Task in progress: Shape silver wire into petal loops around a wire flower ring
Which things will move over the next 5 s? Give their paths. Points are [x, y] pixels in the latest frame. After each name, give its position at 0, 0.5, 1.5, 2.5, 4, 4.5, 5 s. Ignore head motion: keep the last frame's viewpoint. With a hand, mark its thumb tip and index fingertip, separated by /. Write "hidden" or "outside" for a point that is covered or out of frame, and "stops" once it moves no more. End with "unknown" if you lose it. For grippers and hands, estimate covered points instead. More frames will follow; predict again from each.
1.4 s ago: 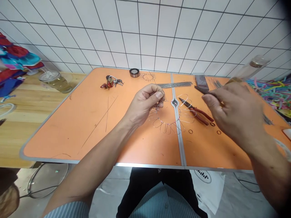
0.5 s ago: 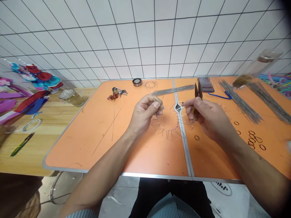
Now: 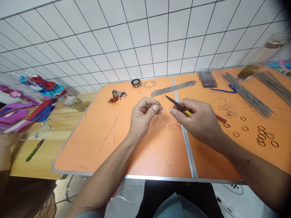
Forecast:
silver wire flower ring: [167, 115] [168, 116] [166, 118] [166, 120] [166, 122] [165, 121] [161, 113]
yellow-handled needle-nose pliers: [180, 107] [180, 106] [171, 115] [170, 116] [169, 117] [169, 117] [169, 121]
left hand: [160, 105]/[158, 107] [162, 105]/[159, 108] [157, 102]/[154, 106] [156, 103]/[155, 107] [155, 104]/[155, 108] [156, 104]/[154, 107] [151, 101]/[149, 104]
right hand: [173, 110]/[175, 116] [173, 109]/[177, 116] [169, 114]/[176, 124] [168, 115]/[175, 126] [168, 115]/[174, 128] [167, 116]/[172, 129] [167, 121]/[170, 126]

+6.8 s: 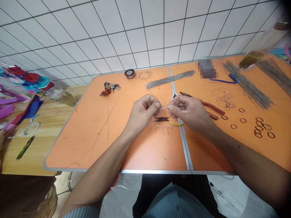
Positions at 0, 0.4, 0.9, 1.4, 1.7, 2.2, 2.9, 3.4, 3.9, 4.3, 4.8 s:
silver wire flower ring: [164, 117] [164, 120] [165, 122] [164, 122] [162, 124] [164, 128] [165, 126] [163, 125] stops
left hand: [161, 104]/[159, 107] [163, 105]/[160, 107] [165, 105]/[163, 110] [166, 108]/[162, 110] [165, 110]/[162, 112] [169, 114]/[165, 117] [167, 114]/[164, 115] [165, 112]/[163, 113] stops
right hand: [167, 108]/[170, 110] [165, 109]/[168, 111] [166, 112]/[169, 113] [166, 115]/[170, 115] [170, 102]/[172, 103] [172, 103]/[166, 108] [174, 103]/[171, 109] [171, 101]/[169, 106] [173, 102]/[171, 106] [173, 105]/[169, 109] [169, 109]/[170, 112]

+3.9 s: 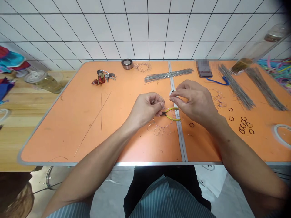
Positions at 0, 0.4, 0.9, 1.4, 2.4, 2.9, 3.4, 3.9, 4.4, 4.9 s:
right hand: [174, 96]/[171, 100] [174, 99]/[170, 103] [171, 103]/[171, 106] [168, 106]/[169, 105] [164, 104]/[167, 102] [161, 101]/[166, 100] [164, 100]/[166, 99] [163, 103]/[167, 101] stops

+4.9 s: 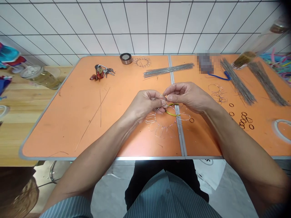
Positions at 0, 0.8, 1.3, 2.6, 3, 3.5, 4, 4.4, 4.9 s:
left hand: [169, 103]/[165, 101] [168, 103]/[164, 101] [166, 102]/[164, 100] [167, 100]/[165, 100] [166, 98]/[163, 99] [164, 100]/[164, 102] [165, 98]/[163, 98] [167, 99]/[164, 99] [167, 100]/[164, 100]
right hand: [164, 98]/[165, 95] [162, 101]/[165, 96] [162, 97]/[167, 93] [166, 97]/[168, 98] [169, 92]/[169, 93] [169, 95]/[167, 98] [164, 100]/[165, 94] [164, 102]/[165, 96] [167, 102]/[167, 98]

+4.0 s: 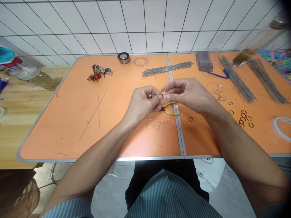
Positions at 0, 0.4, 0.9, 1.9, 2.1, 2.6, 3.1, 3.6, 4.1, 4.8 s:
silver wire flower ring: [162, 111] [163, 111] [163, 112] [155, 103] [155, 104] [153, 103] [153, 103] [153, 104] [156, 107] [156, 108]
yellow-handled needle-nose pliers: [165, 109] [165, 109] [165, 109] [165, 109] [164, 108] [165, 108] [163, 108] [180, 91] [175, 100] [174, 100]
left hand: [164, 97]/[161, 98] [165, 98]/[162, 98] [166, 99]/[163, 100] [157, 87]/[150, 88] [157, 87]/[151, 88] [159, 87]/[152, 89] [159, 85]/[151, 89] [156, 87]/[152, 90] [160, 90]/[156, 95] [161, 91]/[157, 97]
right hand: [162, 99]/[163, 93] [163, 101]/[164, 95] [166, 101]/[165, 97] [173, 110]/[170, 104] [172, 114]/[169, 106] [173, 110]/[177, 110] [166, 109]/[170, 113] [178, 95]/[177, 96] [173, 102]/[177, 106] [171, 102]/[178, 107]

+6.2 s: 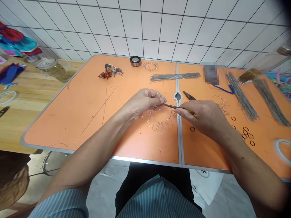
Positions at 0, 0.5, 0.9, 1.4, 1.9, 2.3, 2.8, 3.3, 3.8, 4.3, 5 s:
silver wire flower ring: [160, 113] [160, 112] [160, 112] [161, 112] [161, 112] [159, 106] [163, 110] [164, 109] [167, 108] [164, 105] [164, 105]
yellow-handled needle-nose pliers: [179, 108] [178, 108] [178, 107] [179, 107] [180, 107] [188, 103] [170, 116] [184, 100] [191, 97] [183, 103] [181, 103]
left hand: [168, 101]/[162, 104] [167, 102]/[163, 105] [167, 103]/[164, 105] [168, 103]/[165, 105] [169, 103]/[165, 105] [164, 95]/[159, 97] [164, 94]/[160, 97] [163, 93]/[158, 96] [168, 95]/[163, 98] [171, 94]/[164, 98] [170, 95]/[165, 97]
right hand: [176, 109]/[182, 116] [176, 108]/[185, 118] [175, 107]/[186, 117] [174, 105]/[187, 116] [175, 103]/[184, 114] [187, 100]/[192, 113] [171, 117]/[175, 119] [182, 102]/[183, 108] [192, 99]/[190, 101] [179, 107]/[186, 104] [177, 105]/[187, 106]

